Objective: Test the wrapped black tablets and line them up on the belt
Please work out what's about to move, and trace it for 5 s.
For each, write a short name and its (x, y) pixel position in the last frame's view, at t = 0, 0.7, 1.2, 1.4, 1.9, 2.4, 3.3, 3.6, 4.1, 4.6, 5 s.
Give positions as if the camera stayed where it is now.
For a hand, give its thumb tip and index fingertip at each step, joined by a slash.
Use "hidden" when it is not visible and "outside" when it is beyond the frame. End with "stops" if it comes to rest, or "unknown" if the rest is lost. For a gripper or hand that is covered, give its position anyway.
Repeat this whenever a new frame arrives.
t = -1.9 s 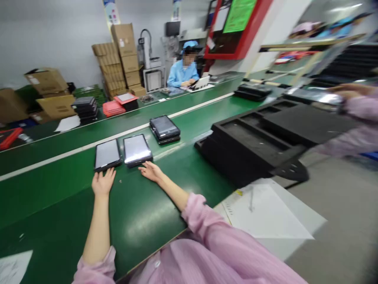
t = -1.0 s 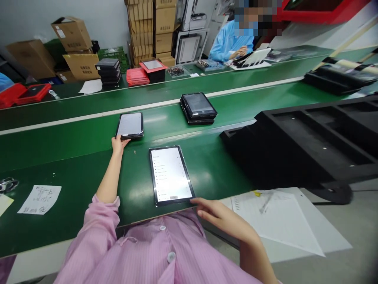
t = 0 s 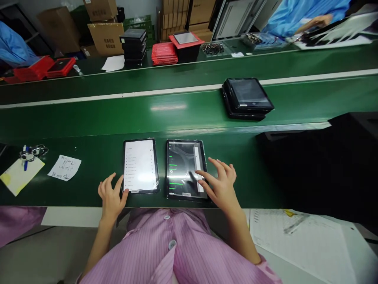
left hand: (126, 187)/(124, 177) (132, 185)/(126, 171) (131, 182)/(125, 167) (131, 179)/(125, 164) (133, 165)/(128, 150) (153, 159)/(154, 141) (154, 156)/(149, 149) (155, 158)/(151, 149) (147, 150)/(146, 145) (148, 129)/(151, 132) (157, 131)/(153, 140)
right hand: (200, 177)/(196, 173) (186, 183)/(183, 176) (190, 179)/(189, 172) (183, 178)/(181, 169) (193, 164)/(194, 154) (189, 155)/(188, 148) (210, 138)/(198, 141) (210, 139)/(197, 142) (202, 141)/(193, 145) (206, 140)/(195, 141) (206, 139)/(196, 142)

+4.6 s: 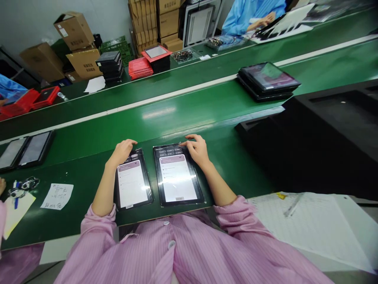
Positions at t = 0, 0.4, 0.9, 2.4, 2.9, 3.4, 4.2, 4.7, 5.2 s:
left hand: (132, 142)/(137, 144) (142, 142)/(141, 151) (151, 154)/(152, 143) (135, 160)/(139, 142) (135, 151)/(139, 146) (133, 152)/(138, 143) (134, 172)/(144, 158) stops
right hand: (187, 142)/(180, 145) (187, 141)/(180, 145) (186, 142)/(186, 150) (177, 154)/(180, 135) (187, 144)/(187, 138) (182, 165)/(187, 146) (185, 161)/(186, 152) stops

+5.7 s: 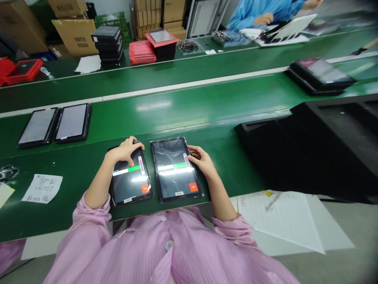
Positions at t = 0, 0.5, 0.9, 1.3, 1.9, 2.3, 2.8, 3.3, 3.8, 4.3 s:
wrapped black tablet: (130, 174) (131, 175) (132, 176) (131, 177) (133, 182) (129, 180) stops
left hand: (130, 165)/(143, 150) (132, 166)/(138, 141) (133, 167)/(139, 142) (133, 170)/(140, 144) (135, 172)/(140, 145) (130, 176)/(139, 153) (113, 197)/(110, 178) (116, 198)/(113, 178) (117, 198)/(115, 175) (146, 161)/(145, 151)
right hand: (187, 156)/(187, 147) (182, 139)/(179, 135) (182, 138)/(177, 139) (181, 140)/(177, 140) (181, 141)/(179, 142) (186, 142)/(183, 137) (172, 204)/(166, 197) (171, 207)/(167, 199) (191, 156)/(190, 149) (187, 154)/(186, 149)

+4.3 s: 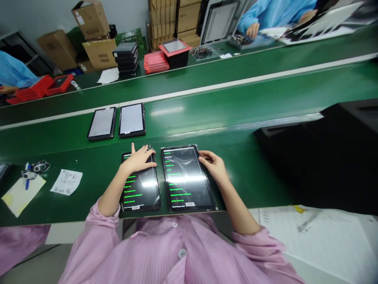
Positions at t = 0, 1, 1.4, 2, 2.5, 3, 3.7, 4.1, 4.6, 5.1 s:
wrapped black tablet: (141, 182) (141, 182) (141, 182) (136, 210) (199, 185) (216, 119) (221, 119) stops
wrapped black tablet: (187, 178) (183, 180) (175, 183) (121, 181) (189, 154) (218, 99) (227, 101) stops
wrapped black tablet: (102, 123) (102, 123) (102, 123) (102, 123) (102, 123) (102, 123) (130, 113) (139, 129) (139, 169) (140, 168)
wrapped black tablet: (132, 120) (132, 120) (132, 120) (132, 120) (132, 120) (132, 120) (165, 108) (174, 125) (184, 163) (184, 163)
left hand: (157, 164)/(156, 154) (178, 189)/(169, 170) (174, 179)/(167, 167) (108, 177)/(113, 166) (176, 159)/(169, 149) (158, 142)/(157, 134) (124, 132)/(129, 131) (137, 152)/(133, 153) (135, 207)/(141, 205) (141, 200)/(139, 196)
right hand: (198, 158)/(198, 153) (210, 175)/(206, 163) (214, 175)/(208, 163) (151, 180)/(157, 162) (202, 191)/(204, 188) (215, 122)/(219, 124) (177, 123)/(178, 125) (183, 148)/(188, 150) (205, 210)/(198, 208) (183, 144)/(184, 136)

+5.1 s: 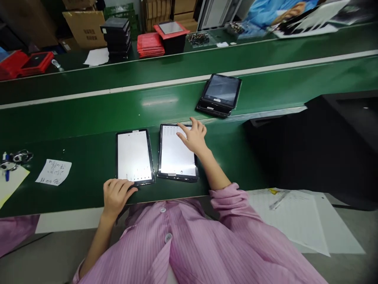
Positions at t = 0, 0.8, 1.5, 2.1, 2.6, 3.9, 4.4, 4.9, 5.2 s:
wrapped black tablet: (178, 152) (178, 152) (178, 152) (178, 152) (178, 152) (178, 152) (173, 145) (176, 152) (175, 153)
left hand: (135, 188)/(133, 184) (134, 186)/(128, 175) (132, 187)/(118, 170) (122, 181)/(110, 163) (126, 173)/(115, 159) (154, 146)/(151, 128) (153, 149)/(151, 133) (142, 132)/(142, 135) (138, 133)/(140, 134)
right hand: (177, 134)/(178, 125) (216, 123)/(214, 122) (176, 162)/(172, 156) (192, 164)/(191, 152) (175, 159)/(174, 150) unknown

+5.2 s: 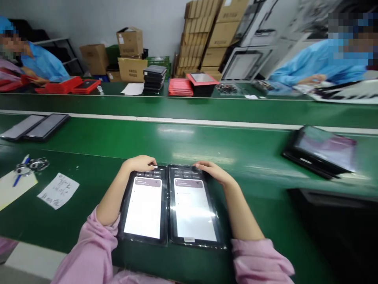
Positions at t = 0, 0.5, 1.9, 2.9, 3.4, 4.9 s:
left hand: (154, 168)/(156, 168) (162, 159)/(154, 168) (160, 165)/(150, 167) (153, 182)/(161, 162) (156, 194)/(165, 161) (154, 191)/(163, 178)
right hand: (194, 165)/(193, 169) (193, 170)/(193, 169) (198, 172)/(194, 166) (201, 164)/(204, 156) (208, 189)/(208, 172) (207, 187)/(207, 181)

